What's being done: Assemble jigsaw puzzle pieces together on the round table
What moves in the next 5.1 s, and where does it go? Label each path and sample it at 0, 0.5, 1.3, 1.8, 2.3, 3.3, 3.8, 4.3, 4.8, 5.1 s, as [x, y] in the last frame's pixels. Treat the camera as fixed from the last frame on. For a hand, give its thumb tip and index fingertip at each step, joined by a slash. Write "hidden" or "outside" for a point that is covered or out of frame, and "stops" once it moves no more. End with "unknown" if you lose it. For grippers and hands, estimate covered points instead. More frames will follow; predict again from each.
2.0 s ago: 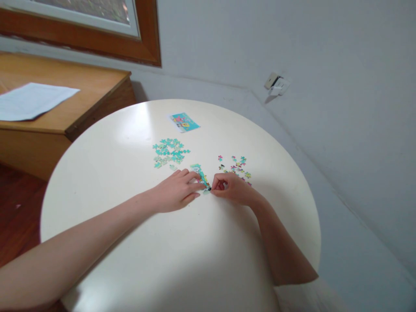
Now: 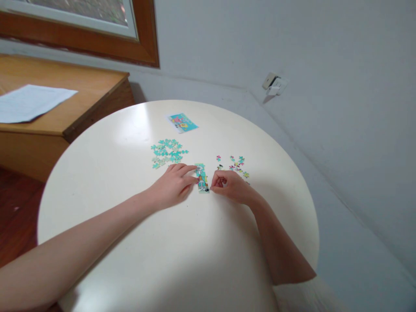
right hand: [214, 188]/[215, 189] [213, 183]/[207, 178] [213, 183]/[205, 179] [211, 179]/[206, 180] [229, 166]/[224, 165] [226, 168]/[221, 165] [225, 169]/[220, 165] [221, 170]/[219, 167] [217, 171]/[216, 168] [218, 171]/[217, 168]

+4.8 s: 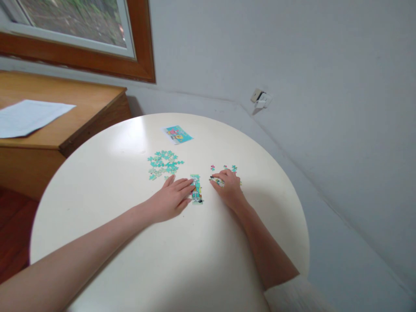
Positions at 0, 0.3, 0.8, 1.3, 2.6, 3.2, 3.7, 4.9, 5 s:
jigsaw piece with black patch: [213, 177] [212, 178] [214, 178] [211, 180] [217, 173] [224, 166] stops
right hand: [212, 180]/[211, 177] [212, 180]/[212, 177] [212, 180]/[215, 179] [214, 180]/[215, 182] [217, 173]/[219, 175] [225, 169]/[222, 166] [227, 167]/[228, 167] stops

